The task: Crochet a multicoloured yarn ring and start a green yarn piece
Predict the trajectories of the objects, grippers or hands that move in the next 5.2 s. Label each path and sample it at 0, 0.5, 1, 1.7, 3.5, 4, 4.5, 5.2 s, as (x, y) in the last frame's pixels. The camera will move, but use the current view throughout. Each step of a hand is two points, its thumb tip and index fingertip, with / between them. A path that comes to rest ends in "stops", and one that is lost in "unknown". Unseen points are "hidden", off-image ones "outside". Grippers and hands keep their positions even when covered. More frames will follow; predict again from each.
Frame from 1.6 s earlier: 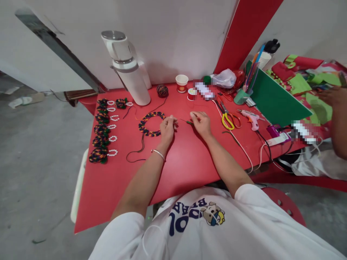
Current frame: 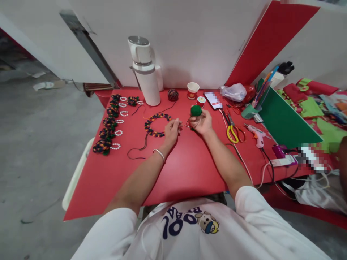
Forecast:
green yarn ball: (196, 110) (183, 119) (174, 122) (174, 123) (182, 128) (182, 133) (178, 134) (184, 127)
left hand: (179, 116)/(181, 123) (183, 119)/(182, 119) (181, 121)/(176, 120) (184, 119)/(175, 120) (184, 130)/(185, 126) (183, 130)/(183, 129) (179, 132)/(180, 129) (184, 124)/(183, 125)
right hand: (202, 105)/(195, 107) (182, 121)/(182, 114) (183, 122)/(179, 116) (189, 115)/(190, 117) (208, 109)/(207, 120) (237, 108)/(225, 119) (209, 122)/(202, 128) (205, 121)/(204, 127)

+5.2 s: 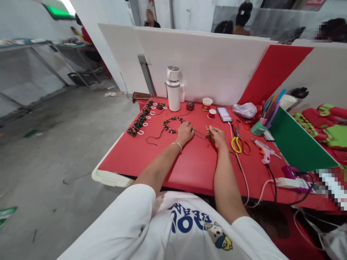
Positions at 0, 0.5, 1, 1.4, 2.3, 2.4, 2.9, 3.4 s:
multicoloured crochet charm with pearl loop: (133, 131) (133, 131) (133, 131) (133, 131) (133, 129) (144, 129) (190, 136) (187, 137)
left hand: (193, 128)/(193, 129) (193, 127)/(193, 127) (196, 127)/(197, 124) (185, 138)/(188, 134) (140, 130)/(136, 125) (149, 127)/(145, 125) (188, 132)/(187, 132) (186, 133)/(184, 133)
right hand: (208, 125)/(208, 131) (220, 122)/(217, 127) (206, 127)/(207, 131) (208, 126)/(209, 126) (179, 141)/(172, 135) (179, 140)/(173, 135) (192, 131)/(190, 129) (190, 134)/(190, 131)

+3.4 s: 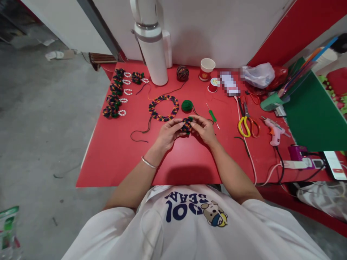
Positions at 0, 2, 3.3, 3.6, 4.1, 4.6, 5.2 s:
multicoloured crochet charm with pearl loop: (187, 126) (114, 127) (114, 127) stops
left hand: (185, 122)/(182, 121) (110, 124)/(108, 123) (113, 134)/(112, 122) (107, 130)/(100, 120) (186, 138)/(192, 132) (191, 128)/(195, 123) (189, 125)/(194, 126)
right hand: (190, 123)/(189, 117) (179, 129)/(176, 126) (123, 129)/(116, 122) (125, 127)/(117, 120) (188, 143)/(184, 142) (198, 124)/(199, 116) (195, 125)/(194, 126)

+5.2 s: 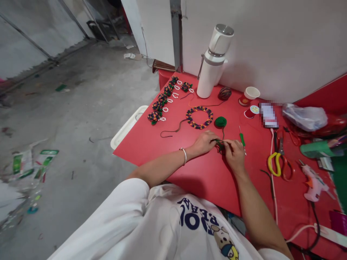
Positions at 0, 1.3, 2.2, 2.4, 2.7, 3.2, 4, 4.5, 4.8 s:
left hand: (216, 140)/(220, 143) (216, 127)/(226, 133) (222, 141)/(226, 131) (212, 129)/(215, 122) (205, 121)/(204, 129) (214, 124)/(216, 133) (220, 137)/(213, 140) (218, 135)/(213, 139) (219, 141)/(215, 146)
right hand: (223, 142)/(221, 142) (224, 145)/(224, 134) (215, 143)/(212, 143) (242, 139)/(235, 141) (270, 139)/(260, 142) (218, 145)/(220, 135) unknown

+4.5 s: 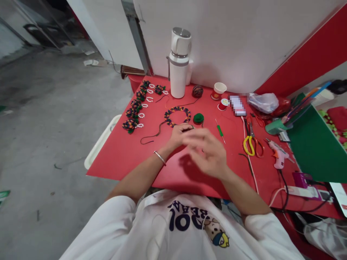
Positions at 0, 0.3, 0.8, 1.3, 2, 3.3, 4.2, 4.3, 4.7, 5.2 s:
left hand: (197, 131)/(193, 135) (199, 136)/(197, 141) (192, 130)/(193, 135) (197, 132)/(194, 136) (200, 135)/(196, 139) (195, 136)/(194, 142) (196, 137)/(198, 140) (196, 137)/(197, 142) (198, 135)/(199, 140) (201, 136)/(199, 138)

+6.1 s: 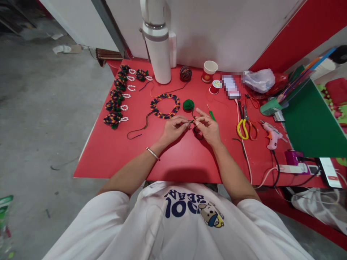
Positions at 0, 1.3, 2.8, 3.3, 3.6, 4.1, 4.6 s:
left hand: (188, 123)/(189, 127) (191, 131)/(192, 133) (186, 124)/(186, 131) (188, 124)/(190, 129) (187, 125)/(187, 126) (191, 121)/(188, 126) (189, 118)/(185, 123)
right hand: (195, 121)/(194, 123) (190, 124)/(188, 127) (191, 126)/(184, 125) (195, 120)/(193, 122) (197, 118)/(196, 121) (193, 122)/(191, 124) (192, 122)/(191, 124)

